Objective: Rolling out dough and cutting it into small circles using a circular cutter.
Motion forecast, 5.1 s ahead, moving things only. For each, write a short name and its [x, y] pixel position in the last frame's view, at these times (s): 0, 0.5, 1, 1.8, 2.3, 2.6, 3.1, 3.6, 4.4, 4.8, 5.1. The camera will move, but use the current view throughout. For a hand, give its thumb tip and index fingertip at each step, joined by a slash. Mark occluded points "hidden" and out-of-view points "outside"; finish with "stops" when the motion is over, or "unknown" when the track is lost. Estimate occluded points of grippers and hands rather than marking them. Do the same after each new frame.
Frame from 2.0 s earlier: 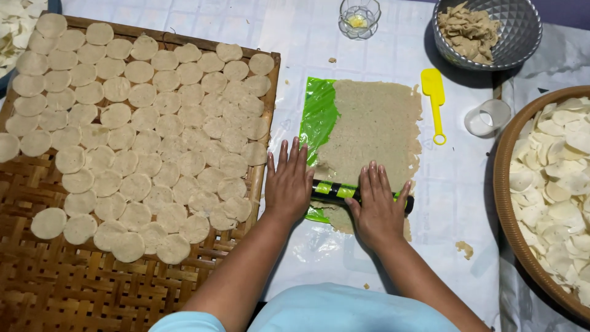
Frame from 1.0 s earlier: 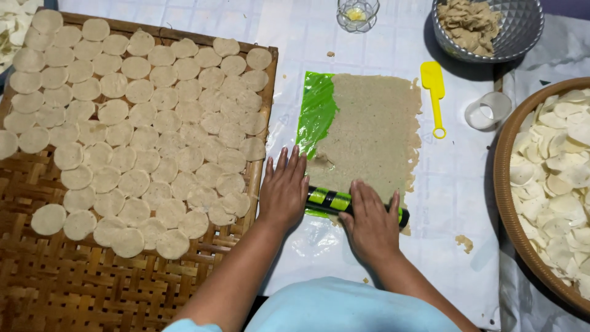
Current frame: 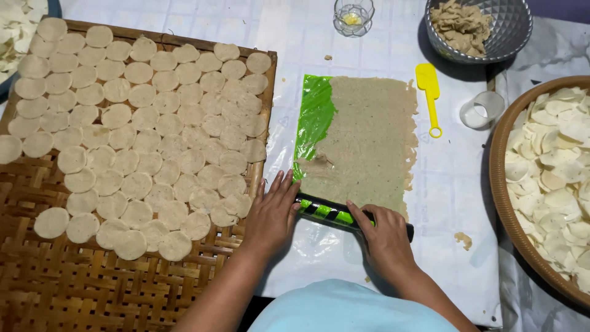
green and black striped rolling pin: [348, 217] [345, 167] [346, 143] [343, 157] [343, 162] [347, 145] [345, 149] [345, 159] [349, 177] [345, 199] [345, 226]
left hand: [300, 203]/[298, 181] [315, 137]/[307, 116] [316, 98]/[306, 82] [312, 132]/[305, 117] [313, 132]/[308, 114] [314, 101]/[306, 83] [313, 112]/[302, 94] [314, 136]/[306, 119] [317, 129]/[308, 108] [314, 177]/[307, 155] [316, 234]/[311, 207]
right hand: [360, 233]/[349, 202] [346, 164]/[355, 142] [354, 113]/[364, 96] [356, 173]/[354, 148] [350, 154]/[362, 133] [355, 113]/[369, 93] [354, 121]/[367, 101] [351, 148]/[368, 128] [366, 139]/[377, 124] [362, 185]/[369, 161] [366, 239]/[369, 208]

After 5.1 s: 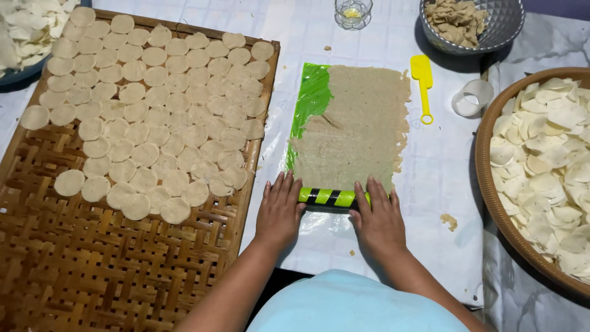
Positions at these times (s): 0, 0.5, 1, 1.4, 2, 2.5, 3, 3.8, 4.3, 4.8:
green and black striped rolling pin: [332, 198] [347, 162] [346, 179] [343, 208] [342, 143] [339, 110] [352, 106] [339, 108] stops
yellow plastic spatula: [423, 86] [423, 86] [423, 86] [423, 86] [423, 86] [423, 86] [420, 82] [342, 167] [313, 181] [345, 188]
left hand: [304, 204]/[301, 179] [324, 168]/[319, 148] [318, 152]/[315, 136] [308, 214]/[312, 189] [317, 143]/[308, 120] [318, 73]/[310, 57] [314, 60]/[306, 51] [294, 186]/[300, 175] [306, 204]/[315, 189] [307, 208]/[315, 193]
right hand: [351, 211]/[356, 183] [373, 175]/[373, 150] [371, 159]/[377, 145] [369, 224]/[374, 192] [350, 161]/[363, 135] [353, 81]/[362, 70] [401, 69]/[402, 64] [356, 174]/[349, 168] [324, 181]/[319, 181] [354, 193]/[354, 192]

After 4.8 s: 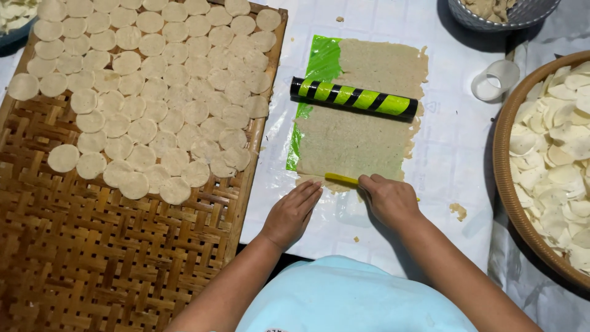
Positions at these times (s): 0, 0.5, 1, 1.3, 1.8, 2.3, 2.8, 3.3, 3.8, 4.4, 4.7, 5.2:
green and black striped rolling pin: [354, 99] [354, 99] [354, 99] [354, 99] [354, 99] [354, 99] [354, 99] [354, 99] [354, 99] [350, 100] [329, 153] [329, 141]
yellow plastic spatula: [352, 182] [398, 193] [426, 214] [412, 215] [412, 199] [395, 206] [336, 194] [439, 176] [421, 174] [425, 183] [427, 188] [427, 188]
trimmed strip of dough: hidden [349, 191] [349, 191] [349, 191] [346, 189] [344, 190] [319, 193] [303, 162] [299, 152] [290, 143] hidden hidden
left hand: [313, 203]/[323, 189] [313, 205]/[323, 190] [305, 200]/[307, 186] [307, 201]/[310, 187] [311, 201]/[316, 190] [311, 200]/[314, 187] [322, 201]/[311, 179] [296, 167]/[302, 156] [295, 152]/[297, 147] [271, 147]/[275, 122] [280, 124]/[280, 104] [285, 113]/[280, 96]
right hand: [363, 189]/[363, 187] [414, 200]/[414, 202] [436, 228]/[438, 225] [423, 229]/[428, 228] [424, 211]/[426, 215] [404, 220]/[407, 225] [345, 205]/[349, 210] [444, 189]/[445, 188] [418, 178]/[431, 163] [357, 116]/[350, 90] [335, 171]/[328, 147] [327, 148]/[337, 124]

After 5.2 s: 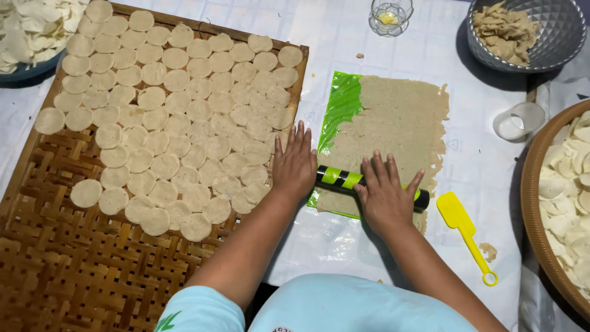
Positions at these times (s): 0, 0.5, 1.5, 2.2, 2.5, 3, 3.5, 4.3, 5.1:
green and black striped rolling pin: [361, 184] [363, 176] [357, 218] [360, 181] [364, 156] [362, 179] [358, 184] [360, 221] [383, 127]
left hand: [314, 151]/[308, 130] [314, 134]/[307, 118] [305, 194]/[297, 169] [323, 146]/[317, 126] [329, 104]/[321, 87] [319, 144]/[309, 120] [317, 133]/[308, 105] [316, 225]/[314, 196] [357, 90]/[347, 72]
right hand: [356, 185]/[365, 160] [356, 160]/[370, 141] [347, 219]/[358, 189] [350, 179]/[367, 157] [362, 127]/[373, 110] [346, 175]/[366, 146] [375, 154]/[386, 138] [373, 235]/[371, 206] [391, 98]/[404, 81]

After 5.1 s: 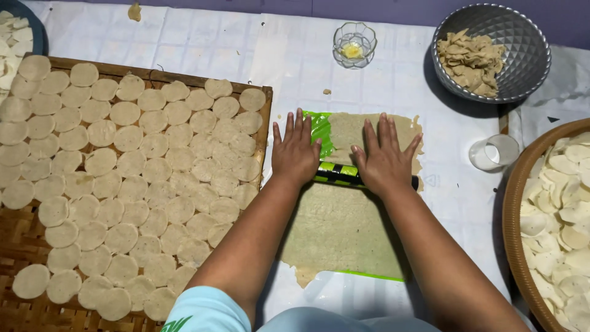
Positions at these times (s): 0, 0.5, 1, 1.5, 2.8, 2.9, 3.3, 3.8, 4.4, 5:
green and black striped rolling pin: [350, 174] [342, 209] [330, 240] [332, 241] [335, 233] [335, 233] [335, 233] [353, 237] [344, 199] [342, 202]
left hand: [320, 137]/[308, 117] [309, 206]/[300, 177] [320, 235]/[313, 217] [322, 237]/[314, 216] [301, 184]/[298, 173] [301, 184]/[300, 179] [296, 186]/[300, 177] [291, 201]/[294, 188] [297, 173]/[296, 148] [296, 191]/[287, 167]
right hand: [355, 143]/[367, 122] [338, 213]/[357, 181] [419, 166]/[417, 161] [458, 76]/[457, 60] [316, 186]/[306, 173] [312, 184]/[309, 177] [310, 186]/[311, 183] [342, 248]/[334, 214] [322, 207]/[334, 174] [325, 211]/[336, 177]

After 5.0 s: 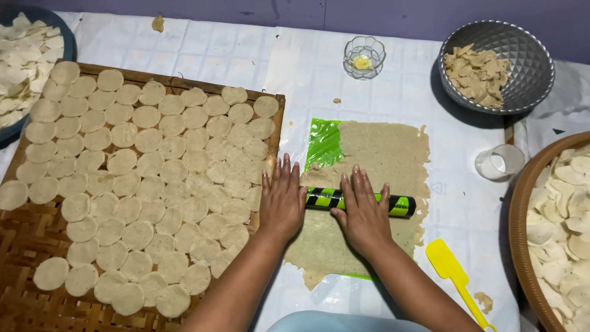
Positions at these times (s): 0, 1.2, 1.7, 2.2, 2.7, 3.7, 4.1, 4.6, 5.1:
green and black striped rolling pin: [348, 200] [345, 182] [349, 181] [346, 166] [344, 189] [345, 208] [350, 185] [353, 154] [352, 151]
left hand: [305, 187]/[296, 165] [301, 161]/[299, 139] [303, 128]/[290, 116] [304, 118]/[301, 102] [304, 157]/[298, 134] [297, 209]/[299, 187] [315, 169]/[306, 146] [318, 109]/[308, 97] [309, 107]/[298, 95]
right hand: [332, 208]/[343, 176] [353, 177]/[357, 167] [344, 180]/[356, 169] [351, 180]/[352, 161] [348, 171]/[361, 154] [354, 224]/[350, 199] [353, 174]/[368, 158] [367, 107]/[377, 94] [333, 156]/[344, 130]

